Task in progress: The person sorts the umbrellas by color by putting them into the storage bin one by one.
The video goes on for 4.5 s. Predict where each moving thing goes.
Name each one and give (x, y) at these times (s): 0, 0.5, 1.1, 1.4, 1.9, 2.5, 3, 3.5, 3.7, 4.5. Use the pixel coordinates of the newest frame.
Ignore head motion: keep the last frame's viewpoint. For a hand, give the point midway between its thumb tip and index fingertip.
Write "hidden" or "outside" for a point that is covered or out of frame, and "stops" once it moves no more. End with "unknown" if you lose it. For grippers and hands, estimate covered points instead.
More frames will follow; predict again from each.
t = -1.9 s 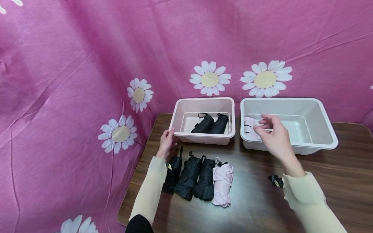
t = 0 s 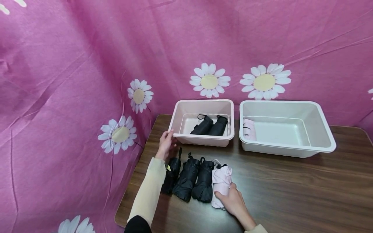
pink folded umbrella with black lining: (221, 186) (222, 187) (222, 187) (222, 188) (222, 188) (224, 184) (230, 178) (240, 170) (245, 166) (271, 140)
right hand: (229, 190) (230, 190) (229, 192) (229, 194) (229, 193) (231, 189) (238, 183) (248, 176) (253, 172) (277, 148)

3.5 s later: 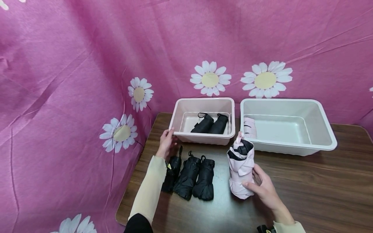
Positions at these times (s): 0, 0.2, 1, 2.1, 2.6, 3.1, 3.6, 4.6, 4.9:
pink folded umbrella with black lining: (241, 169) (246, 164) (273, 138) (296, 121) (297, 119) (294, 118) (290, 120) (287, 120) (286, 120)
right hand: (249, 174) (255, 170) (279, 147) (300, 127) (300, 124) stops

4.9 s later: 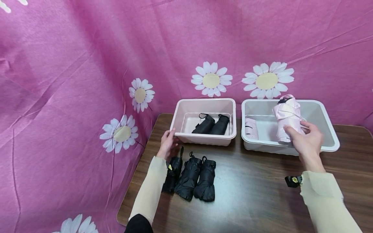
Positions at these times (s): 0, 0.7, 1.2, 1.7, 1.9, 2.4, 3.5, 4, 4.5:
pink folded umbrella with black lining: (288, 120) (269, 130) stops
right hand: (300, 124) (299, 127) (299, 127) (292, 124) (281, 129) (242, 153) (214, 177) (211, 180) (211, 183)

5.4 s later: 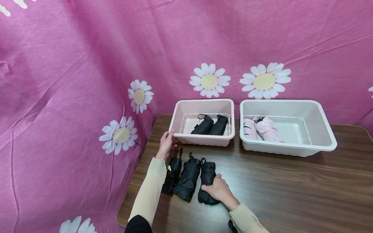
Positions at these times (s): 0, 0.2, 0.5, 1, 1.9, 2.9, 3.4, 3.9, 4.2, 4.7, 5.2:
black folded umbrella: (208, 183) (209, 183) (209, 183) (212, 184) (212, 180) (213, 173) (215, 166) (221, 157) (224, 148) (226, 133) (228, 125)
right hand: (213, 186) (214, 186) (215, 185) (217, 185) (217, 181) (217, 174) (220, 168) (226, 158) (230, 150) (232, 136) (233, 127)

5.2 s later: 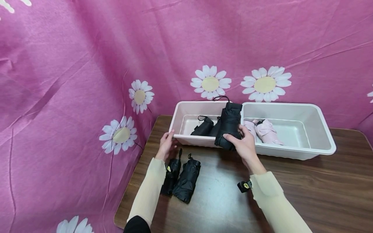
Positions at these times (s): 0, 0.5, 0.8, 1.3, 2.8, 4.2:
right hand: (234, 129) (234, 125) (232, 124) (232, 122) (226, 125) (224, 141)

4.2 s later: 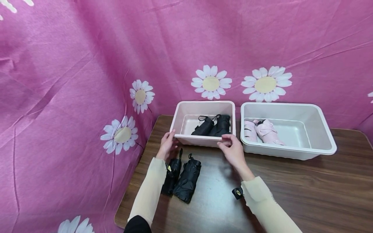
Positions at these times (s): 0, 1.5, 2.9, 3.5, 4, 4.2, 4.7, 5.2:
black folded umbrella: (188, 181) (189, 179) (194, 175) (191, 157) (185, 137) (183, 127) (185, 111) (187, 107)
left hand: (178, 133) (195, 179) (199, 176) (194, 159) (187, 139) (184, 129) (188, 112) (190, 108)
right hand: (225, 141) (237, 130) stops

